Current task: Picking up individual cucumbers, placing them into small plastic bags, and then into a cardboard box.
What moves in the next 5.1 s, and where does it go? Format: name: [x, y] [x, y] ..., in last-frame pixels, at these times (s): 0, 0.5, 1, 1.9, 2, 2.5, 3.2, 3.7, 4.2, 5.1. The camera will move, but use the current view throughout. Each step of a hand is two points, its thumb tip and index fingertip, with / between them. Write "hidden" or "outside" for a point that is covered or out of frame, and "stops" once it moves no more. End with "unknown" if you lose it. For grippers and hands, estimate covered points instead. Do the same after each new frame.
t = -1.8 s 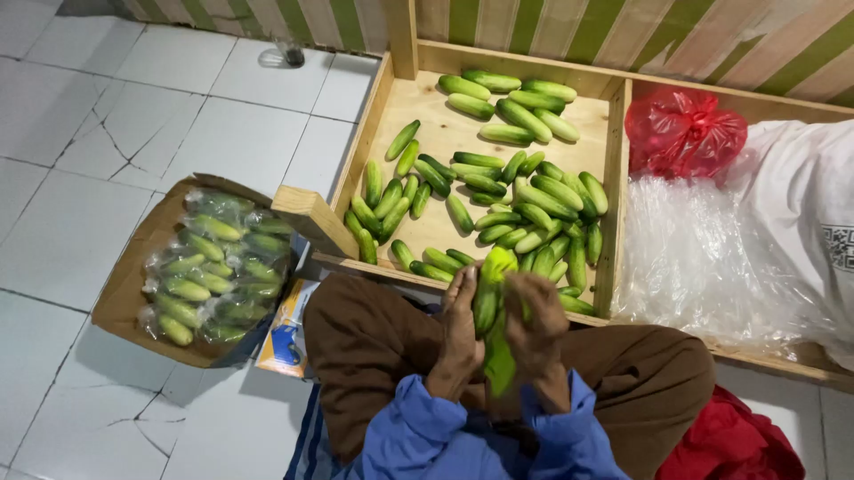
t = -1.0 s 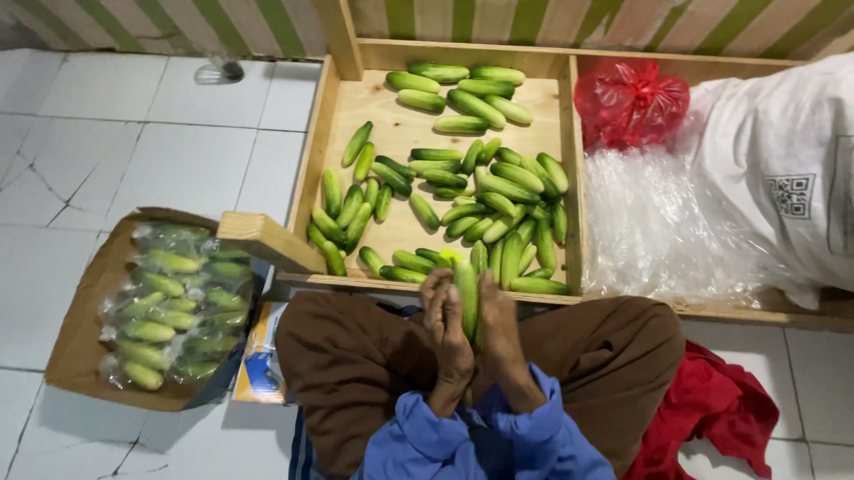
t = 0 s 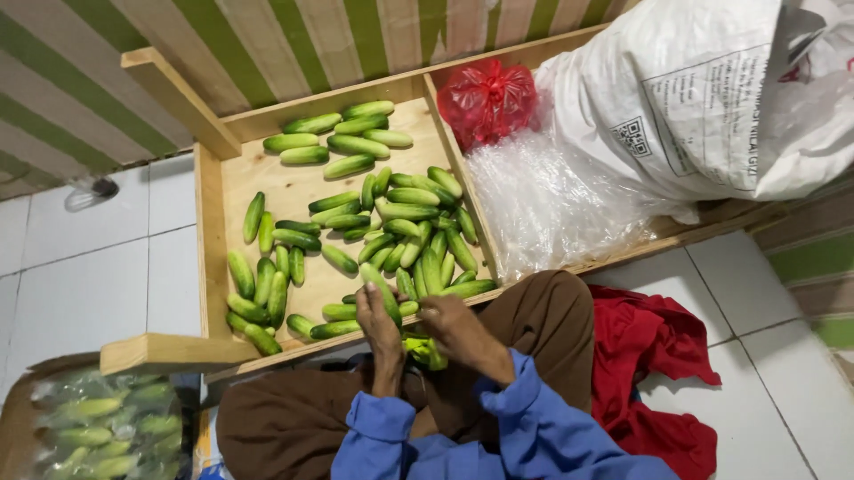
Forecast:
light green cucumber: [380, 292] [484, 244] [493, 250] [485, 242] [479, 241] [421, 265] [366, 317] [395, 295] [394, 284] [382, 289]
small clear plastic bag: hidden hidden [526, 179] [516, 160] [506, 164] [436, 219] [345, 279] [353, 291] [357, 299] [335, 305]
left hand: [370, 282]/[382, 286] [474, 231]/[481, 230] [486, 230]/[489, 233] [480, 223]/[485, 224] [473, 226]/[479, 227] [407, 252]/[428, 242] [346, 309]/[358, 299] [346, 317]/[314, 307] [363, 310]/[357, 309] [328, 324]/[327, 310]
right hand: [427, 327]/[420, 319] [502, 213]/[528, 207] [524, 195]/[523, 202] [521, 174]/[518, 171] [514, 178]/[512, 178] [451, 246]/[446, 242] [371, 338]/[375, 312] [365, 321]/[385, 302] [369, 305]/[384, 293] [358, 305]/[364, 293]

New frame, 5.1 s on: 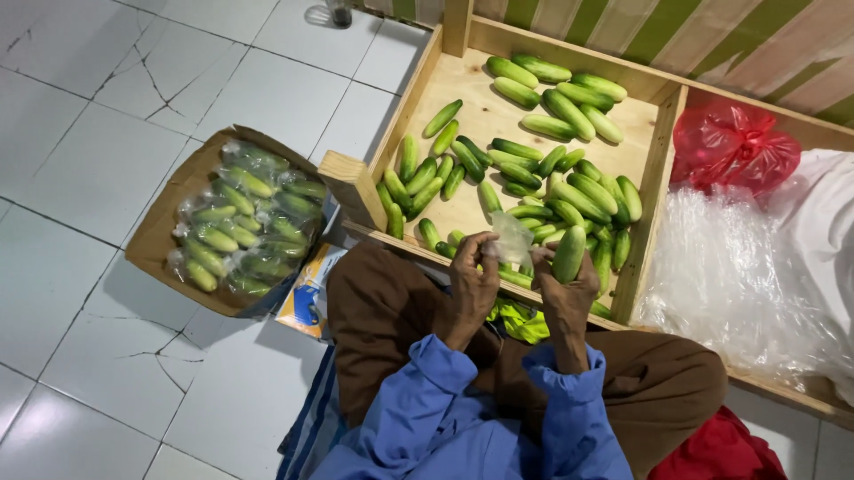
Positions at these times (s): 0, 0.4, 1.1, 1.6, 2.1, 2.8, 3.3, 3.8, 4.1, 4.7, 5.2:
light green cucumber: [568, 253] [562, 256] [556, 255] [564, 258] [538, 271] [529, 257] [526, 255] [519, 255] [527, 254] [529, 257] [534, 254]
small clear plastic bag: [511, 237] [509, 237] [506, 232] [523, 255] [513, 240] [528, 253] [528, 251] [527, 251] [532, 249] stops
left hand: [489, 247]/[495, 236] [490, 245]/[496, 240] [502, 260]/[498, 250] [505, 249]/[503, 246] [521, 253]/[520, 238] [523, 237]/[531, 240] [524, 237]/[526, 239] [516, 236]/[519, 235] [514, 233]/[525, 227] [536, 239]/[534, 229] [541, 231]/[532, 235]
right hand: [536, 251]/[548, 245] [525, 259]/[541, 243] [534, 260]/[541, 250] [551, 260]/[570, 244] [533, 283]/[546, 259] [531, 276]/[533, 269] [554, 274]/[535, 263] [558, 251]/[559, 250] [570, 243]/[584, 216] [557, 240]/[559, 232] [553, 243]/[558, 238]

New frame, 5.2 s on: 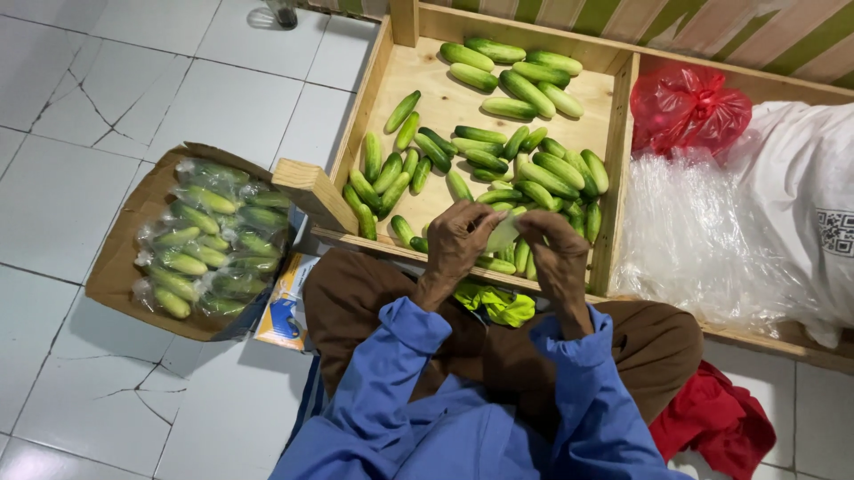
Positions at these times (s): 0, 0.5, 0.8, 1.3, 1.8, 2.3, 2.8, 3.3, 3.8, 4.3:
light green cucumber: [499, 237] [498, 257] [498, 250] [504, 255] [495, 253] [476, 276] [480, 278] [475, 274] [490, 282] [485, 271]
small clear plastic bag: [500, 235] [500, 250] [501, 246] [506, 251] [499, 249] [481, 272] [483, 273] [479, 266] [492, 275] [489, 265]
left hand: [503, 214]/[494, 219] [510, 218]/[507, 221] [508, 230]/[509, 223] [521, 231]/[526, 224] [516, 234]/[516, 222] [515, 263]/[521, 227] [508, 251]/[508, 240] [496, 238]/[497, 233] [507, 245]/[508, 243] [509, 239]/[515, 234]
right hand: [516, 224]/[520, 218] [515, 231]/[522, 209] [524, 225]/[528, 221] [522, 231]/[526, 223] [513, 243]/[522, 236] [509, 271]/[506, 248] [513, 250]/[514, 235] [555, 227]/[552, 216] [510, 244]/[516, 230] [515, 236]/[520, 230]

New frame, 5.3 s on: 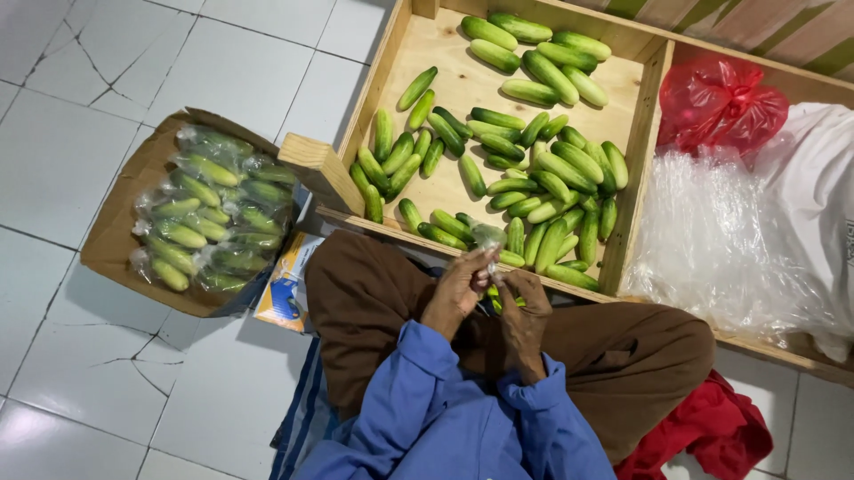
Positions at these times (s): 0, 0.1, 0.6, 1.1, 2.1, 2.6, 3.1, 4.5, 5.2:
light green cucumber: [488, 240] [481, 234] [481, 230] [478, 216] [479, 223] stops
small clear plastic bag: [488, 245] [484, 239] [483, 230] [478, 218] [479, 227] stops
left hand: [494, 249]/[498, 249] [497, 244]/[495, 240] [489, 240]/[487, 243] [475, 243]/[484, 242] [481, 232]/[476, 224] [493, 245]/[491, 229] [486, 237]/[487, 227] stops
right hand: [497, 279]/[499, 276] [494, 274]/[496, 271] [489, 256]/[486, 254] [479, 247]/[478, 243] [482, 241]/[485, 231] [494, 237]/[493, 239] stops

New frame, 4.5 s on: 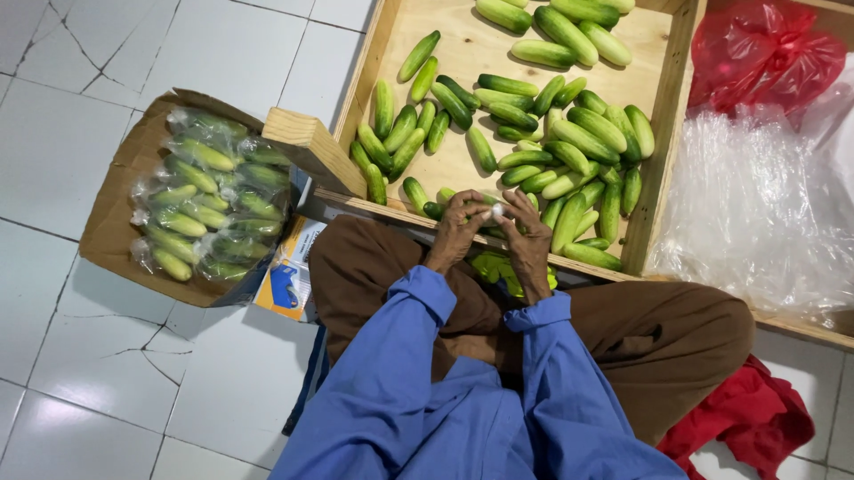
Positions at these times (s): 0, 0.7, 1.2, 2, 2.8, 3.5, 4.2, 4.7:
light green cucumber: [483, 204] [482, 203] [481, 207] hidden [250, 269] [169, 269] [194, 273] [180, 252]
small clear plastic bag: [491, 208] [490, 207] [482, 210] [479, 214] [237, 268] [159, 269] [183, 273] [173, 251]
left hand: [491, 214]/[493, 211] [494, 215]/[494, 208] [492, 216]/[489, 215] [476, 210]/[476, 205] [193, 256]/[199, 247] [126, 262]/[136, 265] [147, 265]/[154, 264] [126, 244]/[115, 255]
right hand: [495, 218]/[496, 207] [495, 220]/[495, 213] [489, 222]/[491, 219] [485, 214]/[484, 211] [257, 278]/[249, 230] [161, 271]/[166, 256] [191, 246]/[220, 234] [185, 244]/[217, 233]

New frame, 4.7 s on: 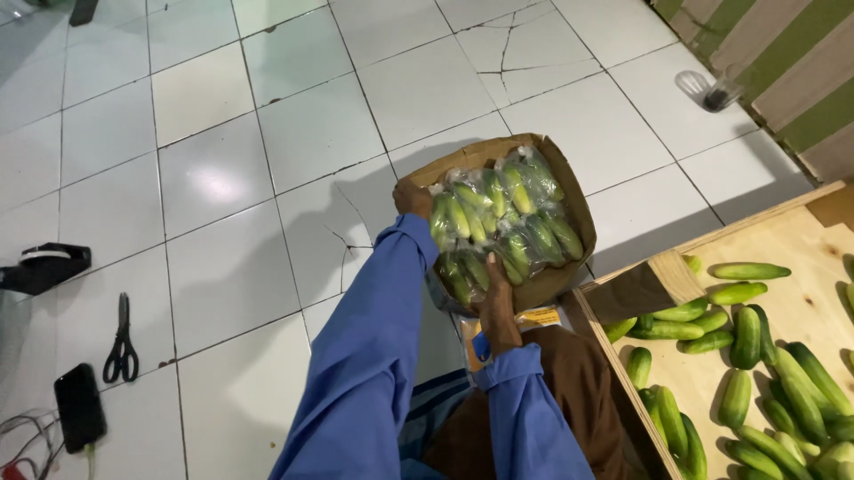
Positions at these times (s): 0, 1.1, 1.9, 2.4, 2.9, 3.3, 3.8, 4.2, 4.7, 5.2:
small clear plastic bag: [439, 219] [421, 221] stops
light green cucumber: [666, 410] [666, 410] [666, 410] [666, 410] [659, 423] [684, 440] [679, 442] [699, 442] [702, 444] [680, 422]
green cucumber with dark end: [670, 434] [670, 434] [670, 434] [670, 434] [671, 454] hidden hidden hidden outside outside
small dark green cucumber: hidden hidden [696, 451] [696, 451] [697, 446] [699, 455] [701, 467] [702, 476] [693, 463] [693, 463]
left hand: [424, 189]/[409, 186] [459, 207]/[457, 194] [646, 359]/[656, 353] [649, 419]/[676, 391] [655, 424]/[672, 418] [681, 453]/[709, 447] [702, 453]/[682, 445] [712, 453]/[693, 441] [707, 458]/[698, 444] [683, 422]/[687, 424]
right hand: [492, 250]/[499, 252] [532, 277]/[506, 260] [643, 374]/[629, 355] [688, 460]/[701, 452] [676, 452]/[685, 439] [684, 460]/[698, 442] [684, 473]/[715, 454] [693, 475]/outside outside outside

